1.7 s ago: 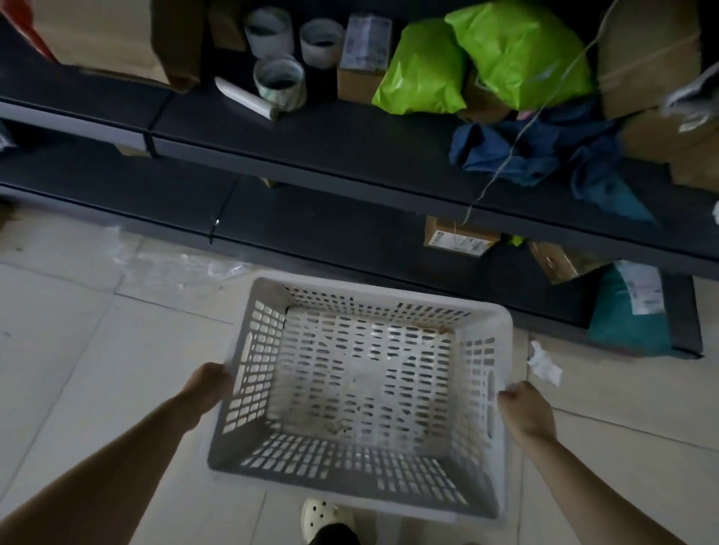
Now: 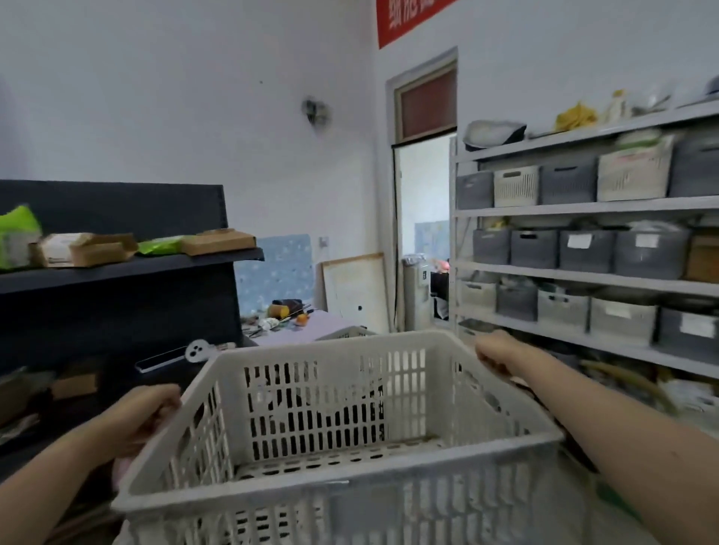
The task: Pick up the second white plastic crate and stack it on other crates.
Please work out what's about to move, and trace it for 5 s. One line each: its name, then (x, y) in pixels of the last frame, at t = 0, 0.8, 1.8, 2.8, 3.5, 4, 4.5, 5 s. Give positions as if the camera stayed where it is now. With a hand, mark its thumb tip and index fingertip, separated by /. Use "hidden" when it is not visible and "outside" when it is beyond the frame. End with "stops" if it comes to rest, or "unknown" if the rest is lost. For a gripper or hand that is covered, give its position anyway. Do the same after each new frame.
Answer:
white slotted plastic crate: (337, 438) (399, 307) (350, 296) (348, 303) (348, 324) (352, 326) stops
left hand: (178, 403)/(168, 414) (323, 285)/(324, 291) (305, 294)/(306, 302) (304, 308)/(310, 316) (327, 360)/(326, 360) (327, 364)/(327, 366) (329, 361)/(326, 368) (333, 363)/(323, 362)
right hand: (485, 353)/(485, 357) (481, 269)/(480, 268) (382, 276)/(381, 278) (372, 287)/(371, 293) (383, 332)/(382, 334) stops

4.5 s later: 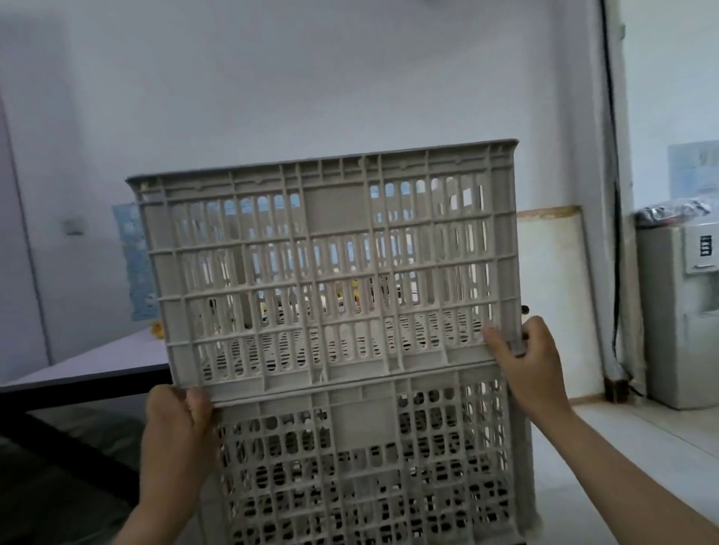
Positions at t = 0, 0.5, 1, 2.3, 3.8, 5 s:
white slotted plastic crate: (335, 273) (334, 266) (340, 326) (340, 326) (340, 326) hidden
left hand: (198, 381)/(193, 406) (199, 393)/(188, 381) outside outside outside outside
right hand: (487, 329)/(520, 347) (490, 337)/(509, 341) (508, 514)/(513, 500) (509, 521)/(523, 526) (499, 523)/(516, 512) outside

